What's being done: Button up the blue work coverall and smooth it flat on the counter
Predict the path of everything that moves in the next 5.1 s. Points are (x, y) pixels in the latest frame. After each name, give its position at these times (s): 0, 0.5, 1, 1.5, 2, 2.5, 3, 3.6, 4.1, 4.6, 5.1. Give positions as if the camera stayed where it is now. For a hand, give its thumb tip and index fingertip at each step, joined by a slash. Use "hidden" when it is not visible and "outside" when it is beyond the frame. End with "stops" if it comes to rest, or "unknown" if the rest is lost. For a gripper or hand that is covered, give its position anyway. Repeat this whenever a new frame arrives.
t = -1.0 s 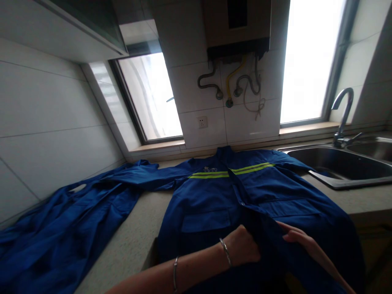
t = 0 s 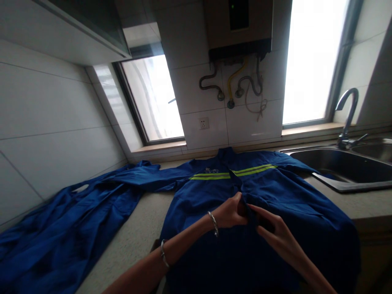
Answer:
right hand: (256, 227)/(248, 205) (256, 227)/(248, 210) (251, 221)/(247, 211) (255, 220)/(250, 207) (256, 217)/(250, 210) (255, 216)/(249, 210) (254, 217)/(249, 209) (257, 223)/(253, 222) (258, 221)/(253, 222) (255, 220)/(253, 222) (264, 197)/(257, 193)

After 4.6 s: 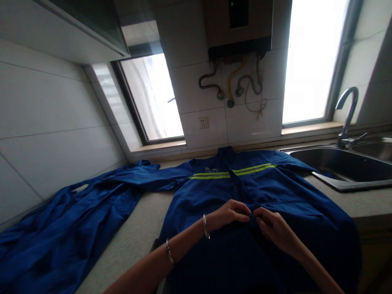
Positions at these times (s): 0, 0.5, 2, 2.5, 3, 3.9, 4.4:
blue work coverall jacket with yellow chest stripes: (248, 210) (246, 212) (239, 201) (238, 199) (241, 200) (242, 203) (241, 204)
left hand: (253, 220)/(254, 219) (219, 187)/(217, 182) (212, 175)/(211, 169) (211, 175)/(211, 173) (236, 211)/(243, 209) (239, 215)/(239, 212) (239, 214)/(236, 212)
right hand: (255, 219)/(253, 221) (264, 196)/(257, 192) (228, 171)/(230, 164) (228, 167)/(231, 162) (235, 164)/(237, 167) (249, 214)/(246, 215) (248, 216)/(245, 220)

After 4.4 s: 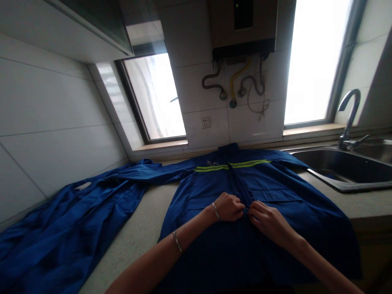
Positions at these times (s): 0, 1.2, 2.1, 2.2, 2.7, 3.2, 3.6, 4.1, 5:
left hand: (242, 213)/(239, 211) outside/(272, 286) (244, 223)/(243, 229) (244, 225)/(242, 230) (260, 229)/(251, 232) (253, 224)/(252, 219) (252, 219)/(251, 215) (256, 213)/(258, 211) (250, 216)/(253, 213)
right hand: (252, 215)/(249, 218) (283, 229)/(280, 224) (279, 215)/(274, 211) (276, 215)/(272, 211) (270, 216)/(266, 210) (265, 216)/(265, 207) (266, 218)/(265, 207) (260, 220)/(260, 204) (256, 218)/(256, 204)

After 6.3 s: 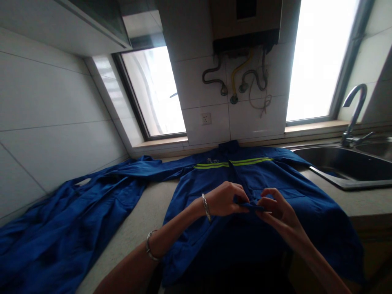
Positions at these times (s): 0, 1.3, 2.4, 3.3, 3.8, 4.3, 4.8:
blue work coverall jacket with yellow chest stripes: (247, 198) (248, 199) (248, 198) (248, 198) (243, 197) (238, 196) (236, 194)
left hand: (249, 215)/(250, 208) (245, 223)/(248, 217) (254, 211)/(249, 213) (252, 230)/(252, 218) (224, 209)/(228, 204) (209, 185)/(204, 177) (210, 187)/(204, 179)
right hand: (258, 210)/(262, 198) (257, 221)/(257, 207) (255, 210)/(261, 203) (255, 214)/(256, 199) unknown

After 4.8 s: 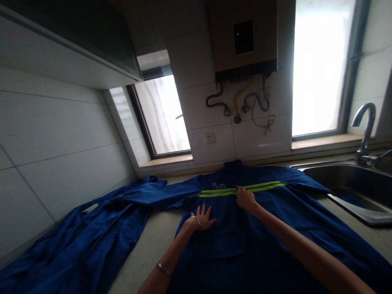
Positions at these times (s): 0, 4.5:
left hand: (217, 219)/(211, 207) (168, 208)/(166, 201)
right hand: (240, 197)/(240, 191) (265, 194)/(263, 187)

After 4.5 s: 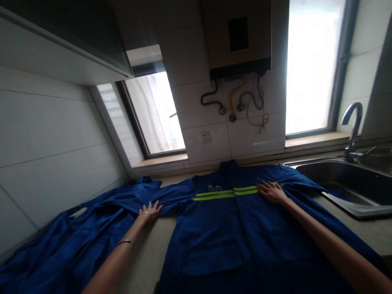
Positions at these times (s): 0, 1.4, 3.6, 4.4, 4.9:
left hand: (163, 208)/(160, 202) (193, 199)/(198, 195) unknown

